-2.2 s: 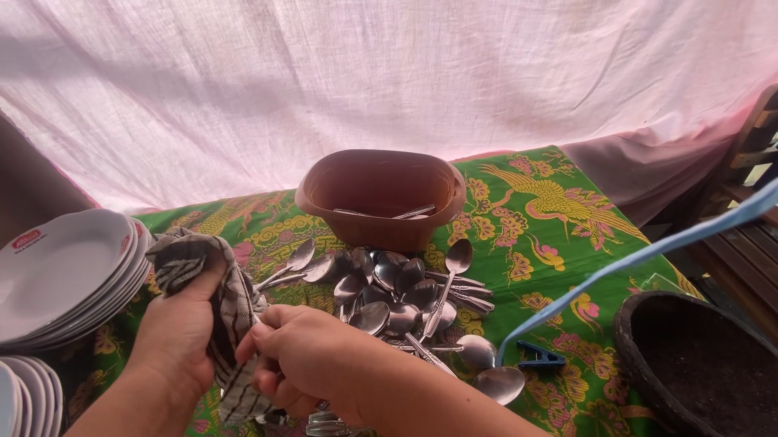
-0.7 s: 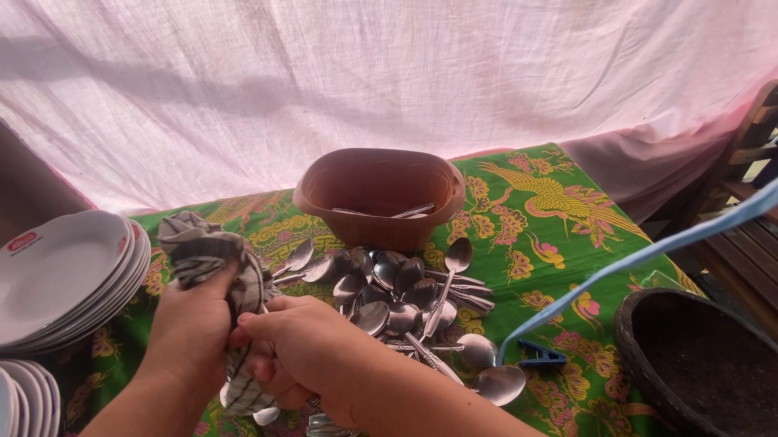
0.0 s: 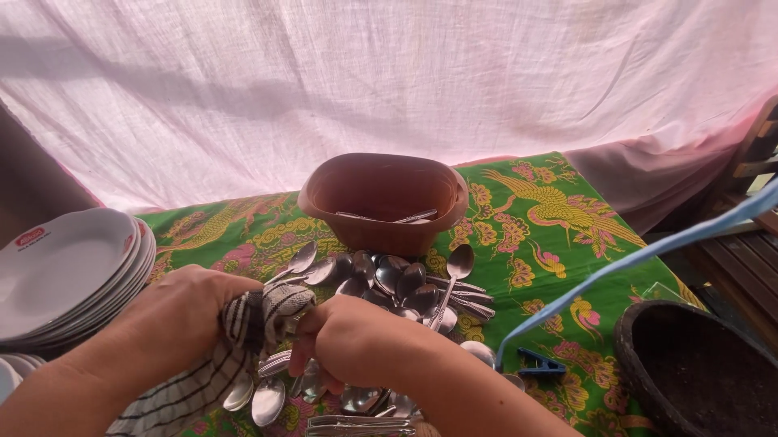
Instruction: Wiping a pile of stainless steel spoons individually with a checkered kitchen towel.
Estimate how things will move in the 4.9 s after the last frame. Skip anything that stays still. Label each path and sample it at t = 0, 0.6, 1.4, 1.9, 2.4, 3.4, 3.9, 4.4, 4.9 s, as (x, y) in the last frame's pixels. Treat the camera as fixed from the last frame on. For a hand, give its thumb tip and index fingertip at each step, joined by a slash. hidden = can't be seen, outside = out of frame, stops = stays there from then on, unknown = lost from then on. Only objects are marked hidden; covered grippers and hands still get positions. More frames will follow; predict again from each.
checkered kitchen towel: (231, 352) (228, 329) (289, 312) (286, 322) (298, 316) (184, 308) (205, 328) (211, 328) (198, 323)
stainless steel spoon: (275, 316) (280, 320) hidden hidden hidden (203, 351) (225, 309) (230, 311) hidden
left hand: (238, 282)/(250, 276) (247, 304)/(261, 294) (299, 296)/(302, 307) (289, 290)/(296, 305) (284, 288)/(296, 292) (149, 258)/(192, 256) (180, 260)/(206, 273) (209, 269)/(233, 285) (188, 255)/(218, 269)
right hand: (306, 342)/(297, 371) (298, 333)/(282, 358) (310, 318)/(295, 343) (310, 329)/(294, 356) (310, 346)/(293, 375) (225, 341)/(228, 374) (230, 310)/(216, 350) (239, 312)/(229, 343) (219, 325)/(204, 358)

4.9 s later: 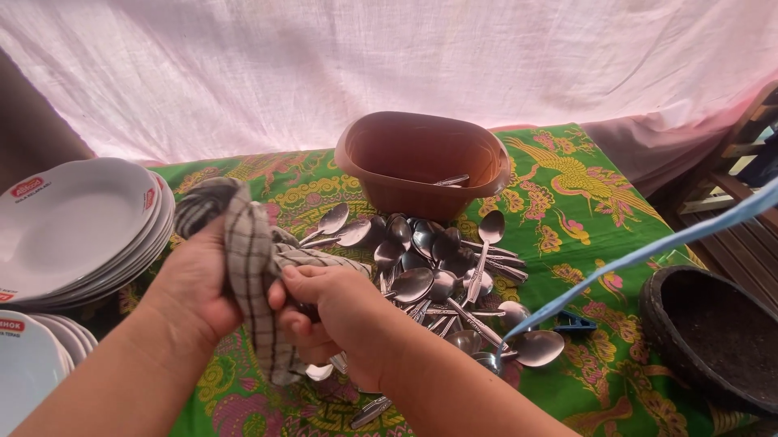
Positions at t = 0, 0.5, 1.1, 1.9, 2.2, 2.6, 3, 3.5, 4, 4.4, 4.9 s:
checkered kitchen towel: (253, 269) (262, 265) (254, 288) (253, 292) (251, 277) (245, 277) (228, 262) (244, 282) (243, 245) (257, 266) (273, 292)
stainless steel spoon: hidden hidden (288, 294) (285, 303) (292, 305) (289, 299) (260, 290) (277, 286) (277, 276) (291, 268) (305, 297)
left hand: (239, 199)/(270, 215) (254, 223)/(275, 237) (230, 209)/(263, 237) (231, 220)/(251, 239) (247, 229)/(261, 239) (226, 215)/(244, 232) (201, 193)/(232, 202) (234, 212)/(230, 215) (228, 198)/(236, 211) (246, 193)/(249, 196) (256, 235)/(265, 238)
right hand: (288, 268)/(281, 299) (296, 275)/(296, 305) (288, 277)/(286, 307) (281, 278)/(273, 310) (279, 278)/(269, 312) (284, 280)/(279, 323) (269, 290)/(271, 336) (270, 294)/(265, 322) (277, 283)/(268, 314) (296, 273)/(281, 303) (316, 298)/(307, 332)

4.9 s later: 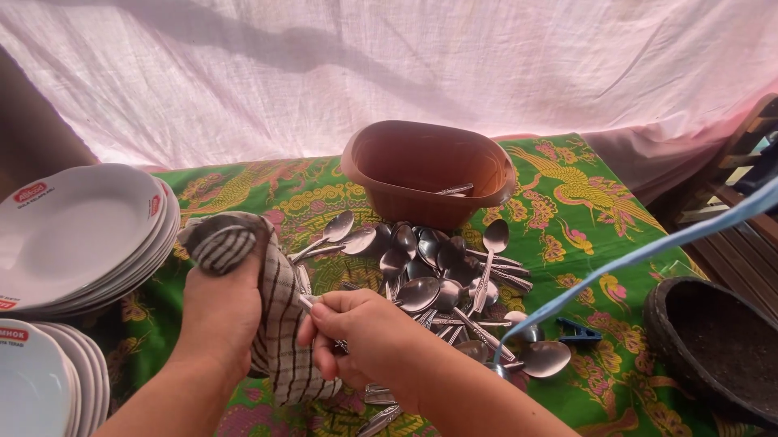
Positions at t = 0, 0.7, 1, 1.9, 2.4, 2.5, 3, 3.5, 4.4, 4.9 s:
checkered kitchen towel: (274, 297) (269, 314) (264, 304) (283, 274) (269, 351) (266, 342) (258, 329) (231, 323) (253, 284) (237, 267)
stainless steel spoon: (306, 302) (300, 325) (296, 310) (314, 294) hidden hidden hidden (297, 284) (286, 285) (280, 286)
left hand: (258, 239)/(267, 242) (281, 284)/(274, 271) (279, 274)/(268, 259) (298, 252)/(303, 250) (285, 327)/(283, 317) (289, 315)/(295, 299) (278, 299)/(287, 290) (264, 259)/(266, 243) (240, 224)/(249, 219) (218, 200)/(238, 193)
right hand: (317, 304)/(309, 338) (308, 326)/(298, 359) (308, 311)/(299, 345) (312, 285)/(302, 321) (340, 335)/(347, 362) (341, 326)/(346, 349) (339, 313)/(344, 340) (321, 298)/(322, 324) (284, 298)/(274, 325) (292, 297)/(282, 330)

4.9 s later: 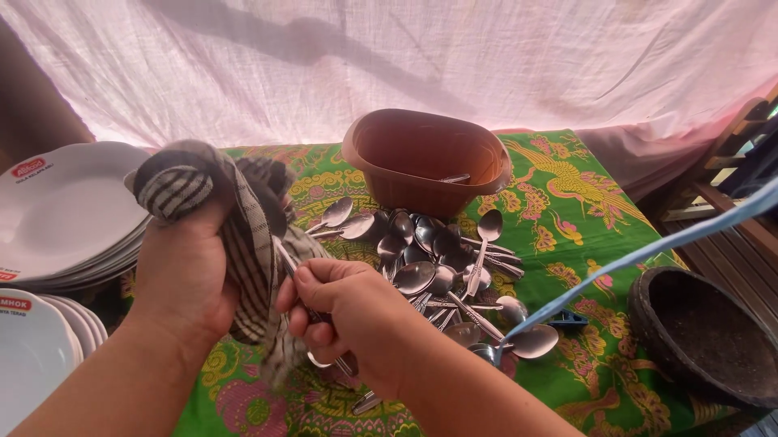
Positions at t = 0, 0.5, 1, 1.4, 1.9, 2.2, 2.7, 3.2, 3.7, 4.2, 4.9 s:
checkered kitchen towel: (247, 243) (265, 242) (279, 243) (281, 246) (255, 260) (273, 227) (275, 238) (287, 263) (265, 279) (235, 274) (256, 205)
stainless steel spoon: (288, 262) (307, 267) (312, 268) (316, 278) (295, 280) (292, 240) (276, 220) (288, 228) (301, 246) (293, 254) (271, 255)
left hand: (230, 176)/(249, 170) (247, 181)/(268, 178) (270, 190)/(275, 184) (274, 204)/(286, 222) (232, 179)/(251, 187) (242, 175)/(264, 194) (287, 213)/(285, 210) (290, 222)/(295, 225) (260, 207)/(267, 204) (263, 227)/(275, 214) (261, 166)/(266, 167)
right hand: (299, 274)/(289, 304) (320, 257)/(301, 287) (322, 252)/(305, 283) (322, 256)/(299, 286) (297, 251)/(278, 288) (299, 242)/(279, 266) (282, 249)/(271, 273) (295, 257)/(277, 280) (297, 256)/(282, 282) (313, 263)/(307, 290) (291, 224)/(270, 247)

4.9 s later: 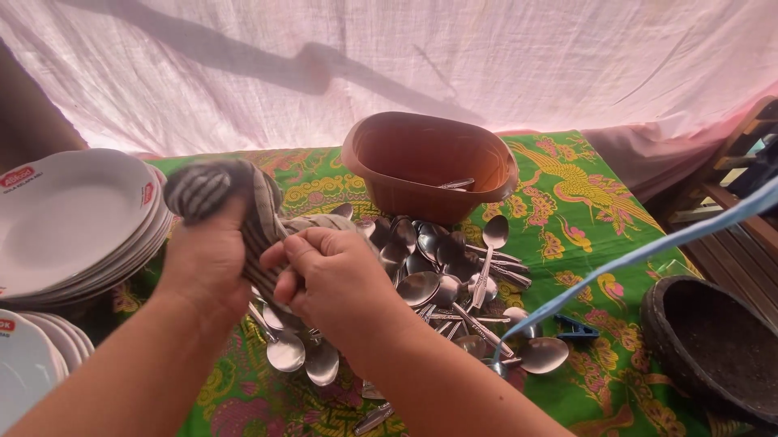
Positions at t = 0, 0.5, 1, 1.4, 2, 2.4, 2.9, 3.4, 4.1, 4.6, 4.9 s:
checkered kitchen towel: (253, 218) (274, 270) (308, 338) (326, 338) (381, 242) (310, 299) (290, 344) (287, 348) (286, 348) (236, 272) (269, 216)
stainless steel spoon: (270, 270) (254, 270) (338, 248) (374, 237) (423, 201) (405, 178) hidden hidden hidden hidden hidden
stainless steel spoon: (336, 217) (336, 217) (336, 217) (336, 217) (336, 217) (336, 217) (336, 217) (298, 221) (326, 211) (352, 252) hidden
left hand: (257, 178)/(263, 178) (260, 202)/(281, 222) (317, 287)/(336, 265) (348, 276)/(356, 255) (392, 172)/(412, 191) (310, 220)/(321, 228) (264, 278)/(255, 252) (279, 282)/(272, 277) (283, 290)/(288, 290) (173, 217)/(200, 218) (125, 128)/(205, 156)
right hand: (290, 237)/(269, 263) (309, 233)/(302, 261) (367, 194)/(359, 191) (394, 200)/(392, 194) (419, 156)/(395, 168) (328, 214)/(307, 233) (303, 260)/(305, 265) (314, 272)/(306, 279) (323, 225)/(311, 234) (322, 265)/(320, 276) (306, 251)/(302, 254)

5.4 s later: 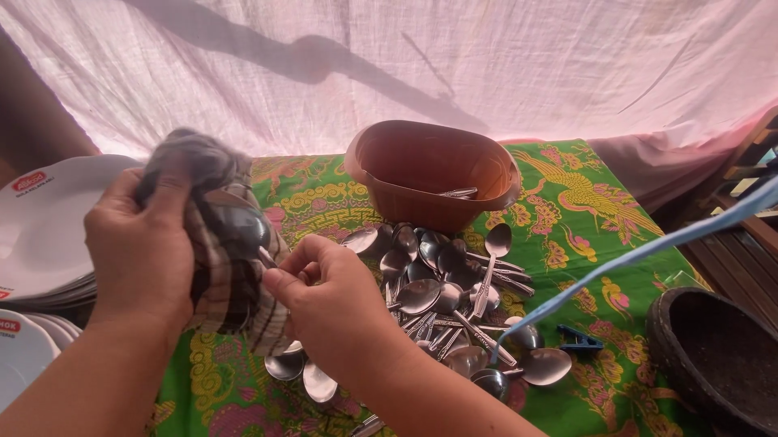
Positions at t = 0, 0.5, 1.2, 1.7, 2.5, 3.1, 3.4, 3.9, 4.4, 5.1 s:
checkered kitchen towel: (219, 237) (237, 229) (280, 283) (277, 277) (285, 286) (216, 239) (248, 269) (263, 299) (227, 285) (238, 240)
stainless steel spoon: (272, 267) (262, 265) (292, 274) (294, 260) (295, 258) (253, 254) (271, 258) (261, 254) (253, 263) (258, 245)
left hand: (210, 169)/(176, 150) (251, 203)/(250, 185) (290, 229)/(290, 224) (294, 226)/(298, 230) (294, 230)/(299, 222) (211, 191)/(250, 203) (221, 198)/(262, 218) (273, 219)/(276, 214) (227, 189)/(226, 198) (224, 169)/(231, 180)
right hand: (268, 272)/(280, 282) (258, 270)/(269, 278) (295, 267)/(304, 283) (293, 261)/(302, 275) (290, 263)/(301, 276) (276, 250)/(279, 271) (285, 247)/(288, 270) (268, 259)/(265, 272) (257, 266)/(263, 287) (257, 258)/(256, 274)

